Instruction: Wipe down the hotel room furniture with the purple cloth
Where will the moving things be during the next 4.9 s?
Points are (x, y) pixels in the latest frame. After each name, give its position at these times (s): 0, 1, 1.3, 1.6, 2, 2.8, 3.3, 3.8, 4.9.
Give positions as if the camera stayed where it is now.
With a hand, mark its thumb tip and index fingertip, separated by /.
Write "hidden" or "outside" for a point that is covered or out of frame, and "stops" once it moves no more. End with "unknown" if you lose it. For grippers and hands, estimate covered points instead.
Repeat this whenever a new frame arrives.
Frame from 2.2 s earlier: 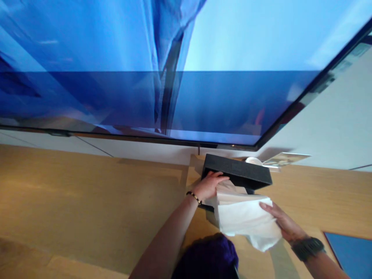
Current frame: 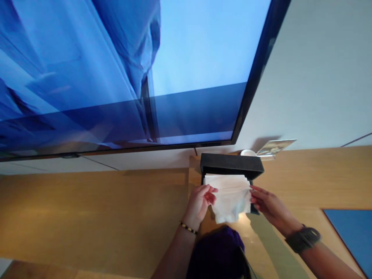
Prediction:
stack of white tissues: (228, 195) (229, 187) (234, 193) (234, 193) (234, 193) (234, 193) (229, 193) stops
black tissue box: (231, 172) (231, 172) (233, 183) (235, 185) (233, 199) (229, 197) (231, 196) (233, 193) (232, 197)
left hand: (210, 186)/(211, 192) (207, 175)/(204, 170) (216, 160)/(218, 151) (210, 181)/(216, 172) (212, 198)/(215, 192) (219, 193)/(218, 197) (213, 200)/(215, 189) (210, 192)/(213, 186) (219, 194)/(224, 192)
right hand: (250, 191)/(250, 188) (253, 188)/(254, 184) (275, 177)/(274, 174) (282, 189)/(280, 180) (263, 204)/(259, 197) (238, 197)/(236, 191) (233, 203)/(230, 193) (232, 200)/(230, 203) (235, 194)/(232, 195)

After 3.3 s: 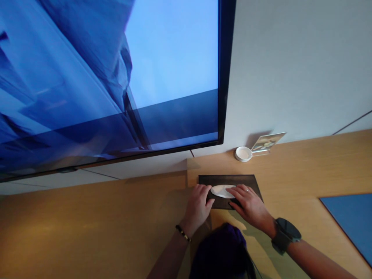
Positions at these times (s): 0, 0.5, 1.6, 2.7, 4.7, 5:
stack of white tissues: (223, 191) (223, 191) (226, 192) (228, 187) (207, 159) (207, 159)
black tissue box: (228, 194) (230, 191) (230, 194) (232, 191) (208, 163) (208, 163)
purple cloth: (220, 251) (220, 251) (220, 251) (220, 251) hidden (230, 219)
small round white dish: (244, 153) (244, 153) (244, 153) (244, 153) (246, 160) (263, 187)
left hand: (212, 199)/(213, 189) (208, 192)/(210, 186) (217, 193)/(222, 191) (215, 187)/(221, 181) unknown
right hand: (231, 201)/(227, 191) (229, 198)/(228, 201) (232, 191)/(229, 193) (235, 180)/(232, 179) (250, 171)/(248, 171) (260, 202)/(272, 181)

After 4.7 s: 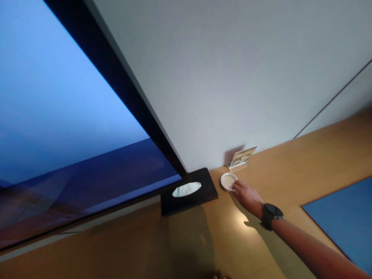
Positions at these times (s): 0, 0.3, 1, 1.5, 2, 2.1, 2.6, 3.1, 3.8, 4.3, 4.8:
purple cloth: hidden (225, 266) (249, 243) (260, 195) (256, 187) (254, 192) (261, 197) (259, 181) (238, 234) (219, 244) (195, 258)
small round white dish: (228, 182) (251, 216) (261, 216) (293, 194) (291, 197) stops
acrylic picture card stand: (241, 158) (241, 158) (241, 158) (241, 158) (241, 157) (240, 158) (276, 176) (310, 157) (242, 160) (229, 161) (238, 160)
right hand: (235, 192)/(233, 192) (252, 232)/(258, 202) (253, 223)/(258, 200) (283, 204)/(295, 184) (246, 158)/(243, 154) (245, 159)/(242, 159) (279, 179)/(279, 185) (311, 167)/(312, 174) (247, 163)/(243, 164) (232, 165)/(231, 165) (248, 163)/(245, 159)

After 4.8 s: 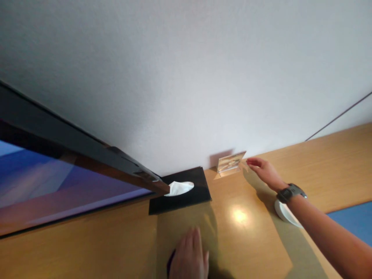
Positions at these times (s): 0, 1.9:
purple cloth: (173, 265) (189, 275)
left hand: (199, 250)/(202, 230) outside/(191, 270)
right hand: (247, 166)/(245, 161) (231, 188)/(230, 189)

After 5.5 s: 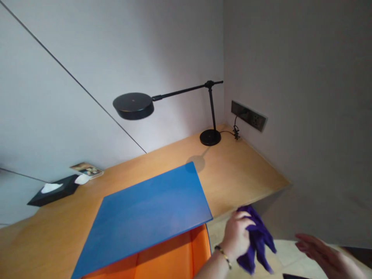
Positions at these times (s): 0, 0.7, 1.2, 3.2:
purple cloth: (255, 237) (231, 158) (211, 155) (61, 93)
left hand: (250, 229)/(259, 228) (238, 157)/(237, 156) (212, 155)/(216, 153) (119, 111)/(121, 95)
right hand: (306, 247)/(297, 242) (265, 173)/(262, 171) (238, 149)/(235, 145) (148, 98)/(135, 96)

